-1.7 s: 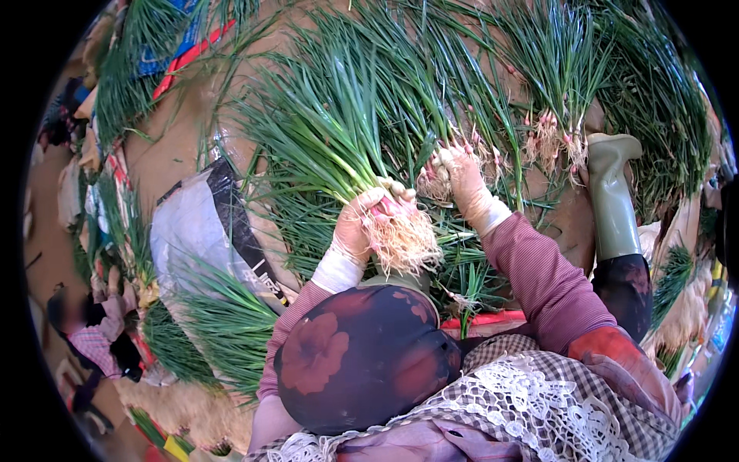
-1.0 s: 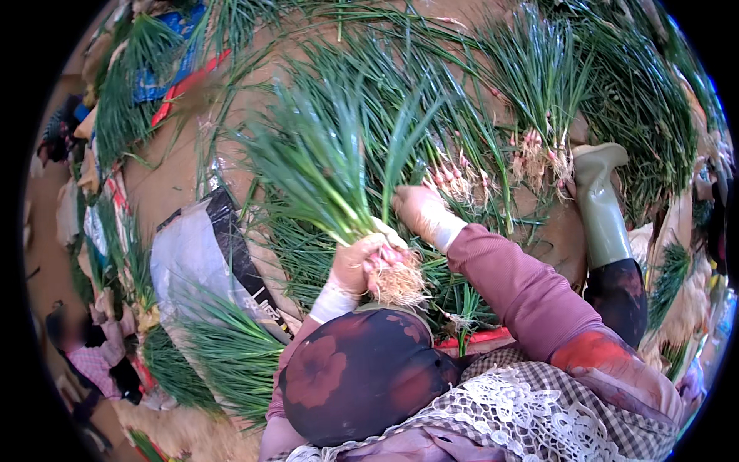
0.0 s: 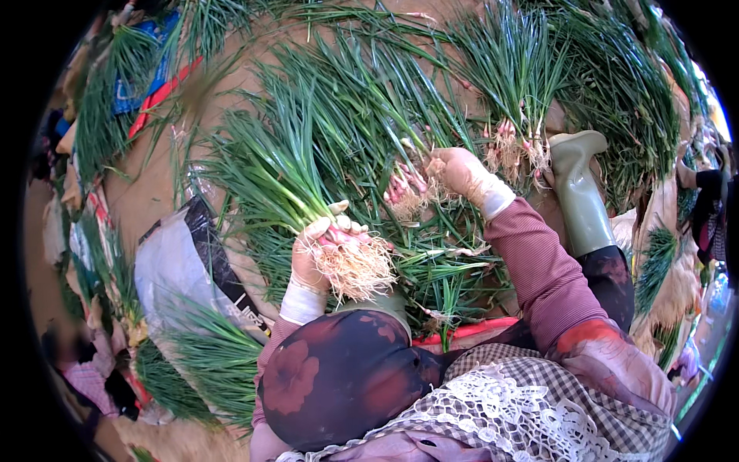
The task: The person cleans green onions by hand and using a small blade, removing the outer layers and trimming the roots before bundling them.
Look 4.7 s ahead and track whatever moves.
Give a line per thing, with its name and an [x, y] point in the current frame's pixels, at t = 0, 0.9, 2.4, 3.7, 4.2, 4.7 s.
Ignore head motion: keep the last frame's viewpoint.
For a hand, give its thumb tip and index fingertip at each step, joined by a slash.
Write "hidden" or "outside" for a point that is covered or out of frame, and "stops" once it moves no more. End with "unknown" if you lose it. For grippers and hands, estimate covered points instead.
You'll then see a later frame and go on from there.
large bunch of green onions: [298, 196] [307, 207] [314, 200] [278, 198] [278, 197] [258, 204]
left hand: [321, 222]/[344, 204] [340, 231]/[350, 221] [348, 226]/[360, 225] [293, 228]/[307, 211] [303, 229]/[319, 215] [285, 236]/[299, 218]
right hand: [428, 165]/[426, 165] [371, 228]/[368, 226] [358, 193]/[367, 194] [429, 145]/[431, 139] [448, 144]/[447, 140] [489, 134]/[499, 119]

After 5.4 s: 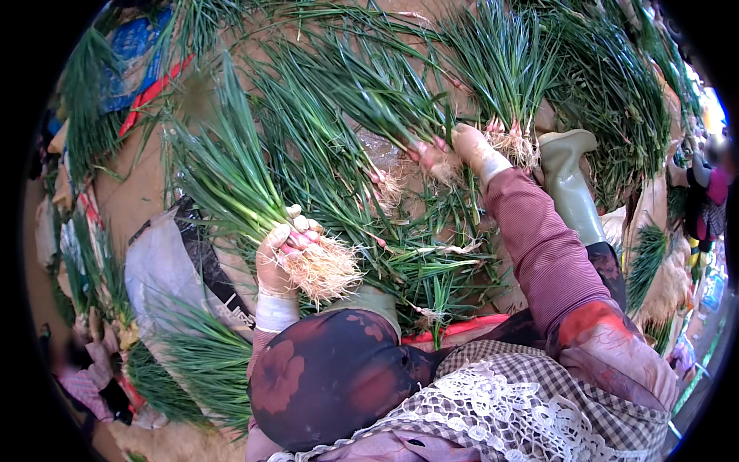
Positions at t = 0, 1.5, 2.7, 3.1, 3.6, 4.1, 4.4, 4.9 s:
large bunch of green onions: [254, 202] [296, 202] [305, 199] stops
left hand: [281, 230]/[295, 209] [318, 230]/[337, 215] [332, 229]/[352, 217] [319, 229]/[342, 218] [317, 240]/[342, 220] [320, 222]/[343, 208] [326, 223]/[351, 214] [310, 228]/[337, 217]
right hand: [444, 137]/[441, 133] [334, 177]/[330, 199] [369, 221]/[372, 220] [371, 192]/[375, 192] [402, 158]/[402, 143] [356, 229]/[359, 237] [344, 196]/[350, 199] [340, 168]/[333, 184]

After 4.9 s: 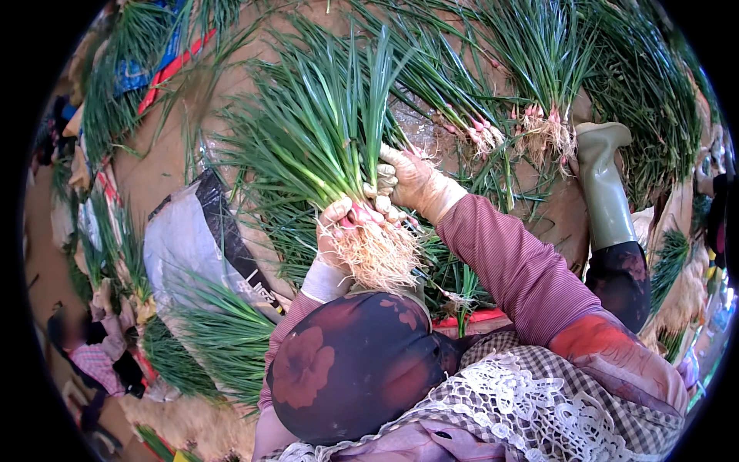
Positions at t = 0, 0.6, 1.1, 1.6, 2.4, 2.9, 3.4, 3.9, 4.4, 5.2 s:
large bunch of green onions: [335, 173] [360, 151] [358, 156] [331, 69] [188, 387] [261, 369] [198, 373] [250, 310] [234, 330] [234, 330]
left hand: [342, 203]/[372, 193] [386, 193]/[403, 198] [409, 203]/[414, 205] [444, 106]/[456, 97] [213, 402]/[207, 378] [277, 362]/[286, 358] [214, 380]/[222, 372] [277, 311]/[286, 307] [276, 324]/[262, 313] [295, 339]/[285, 329]
right hand: [375, 141]/[367, 158] [398, 178]/[401, 177] [399, 195]/[409, 142] [452, 191]/[439, 160] [555, 190]/[550, 189] [552, 190]/[548, 186] [536, 205]/[533, 201] [530, 223]/[528, 217] [516, 212]/[515, 204] [492, 208]/[491, 196]

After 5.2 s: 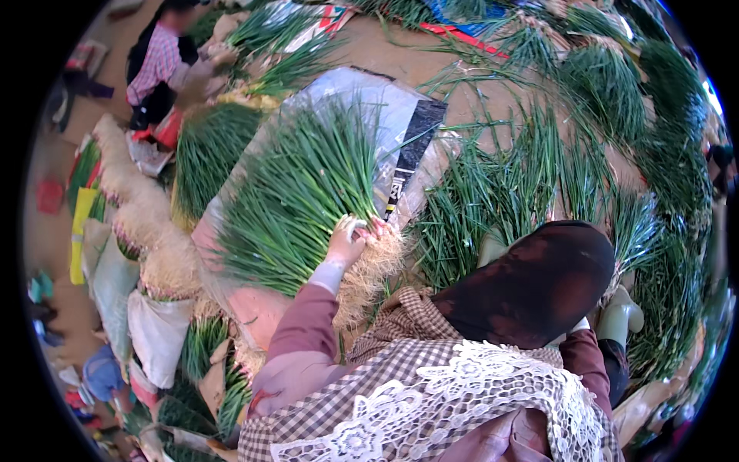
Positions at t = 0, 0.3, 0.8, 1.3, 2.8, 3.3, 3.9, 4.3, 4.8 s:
medium bunch of green onions: hidden hidden hidden hidden [523, 188] [511, 155] [515, 174] [476, 174] [488, 155]
small clump of green onions: [583, 185] [583, 185] [583, 185] [598, 184] hidden hidden hidden hidden hidden
loose handful of green onions: hidden [547, 176] [547, 176] [547, 176] [547, 176] [547, 176] [556, 183] [576, 184] [612, 182]
left hand: [362, 240]/[362, 228] [393, 227]/[396, 217] [513, 231]/[510, 226] [500, 213]/[497, 212] [534, 210]/[535, 224] [525, 177]/[528, 184] [522, 198]/[522, 205] [486, 194]/[486, 200] [495, 174]/[495, 181]
right hand: [548, 291]/[549, 287] [509, 305]/[512, 294] [557, 265]/[555, 266] [588, 215]/[590, 210] [541, 222]/[538, 226] [569, 214]/[563, 215] [540, 212]/[546, 213] [564, 224]/[569, 215] [547, 269]/[547, 257]

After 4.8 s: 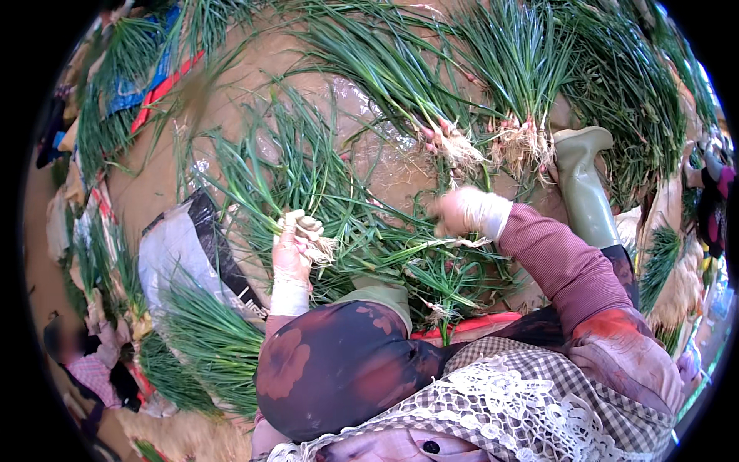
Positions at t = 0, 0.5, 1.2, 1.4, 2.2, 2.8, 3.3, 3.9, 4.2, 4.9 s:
medium bunch of green onions: [263, 208] [332, 184] [284, 180] [308, 187] [291, 186] [306, 187] [325, 191] [335, 190] [306, 188] [306, 188]
left hand: [288, 216]/[299, 215] [362, 200]/[379, 199] [328, 197]/[341, 181] [346, 209]/[358, 195] [335, 199]/[351, 189] [348, 204]/[360, 195] [362, 223]/[369, 219] [361, 224]/[370, 214] [343, 209]/[351, 205] [340, 210]/[349, 203]
right hand: [444, 228]/[434, 207] [412, 143]/[416, 135] [415, 156]/[417, 146] [431, 130]/[436, 116] [434, 121]/[437, 123] [423, 156]/[429, 149] [367, 170]/[352, 185] [444, 141]/[453, 135] [441, 135]/[445, 134] [442, 135]/[444, 136]

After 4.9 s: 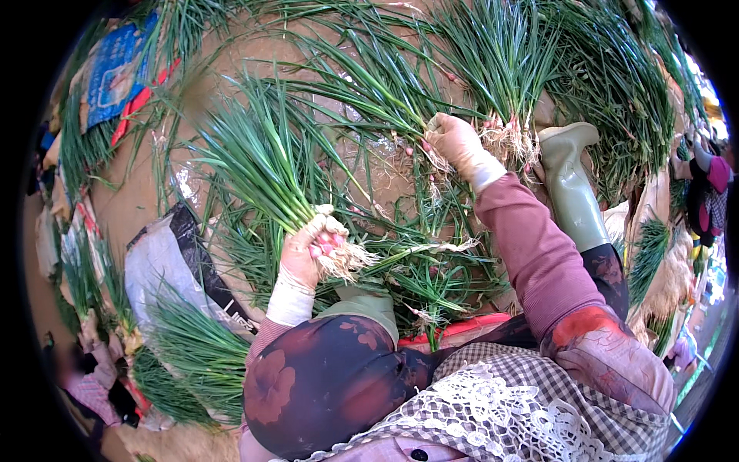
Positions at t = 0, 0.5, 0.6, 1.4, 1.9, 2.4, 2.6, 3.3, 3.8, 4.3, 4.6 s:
medium bunch of green onions: [283, 199] [310, 197] [304, 202] [295, 195] [308, 195] [287, 201] [279, 195] [303, 205] [295, 205] [295, 193] [285, 205]
left hand: [318, 220]/[327, 212] [335, 226]/[347, 226] [333, 229]/[344, 230] [326, 222]/[337, 214] [337, 226]/[349, 219] [320, 224]/[329, 219] [313, 216]/[323, 208] [330, 226]/[344, 223] [330, 233]/[340, 227] [337, 220]/[345, 219] [318, 229]/[328, 223]
right hand: [422, 136]/[424, 138] [394, 168]/[399, 167] [415, 146]/[422, 142] [395, 178]/[403, 174] [338, 194]/[341, 206] [416, 138]/[424, 134] [405, 139]/[410, 137] [359, 197]/[360, 205] [355, 192]/[358, 192] [355, 183]/[355, 188] [419, 167]/[423, 180]

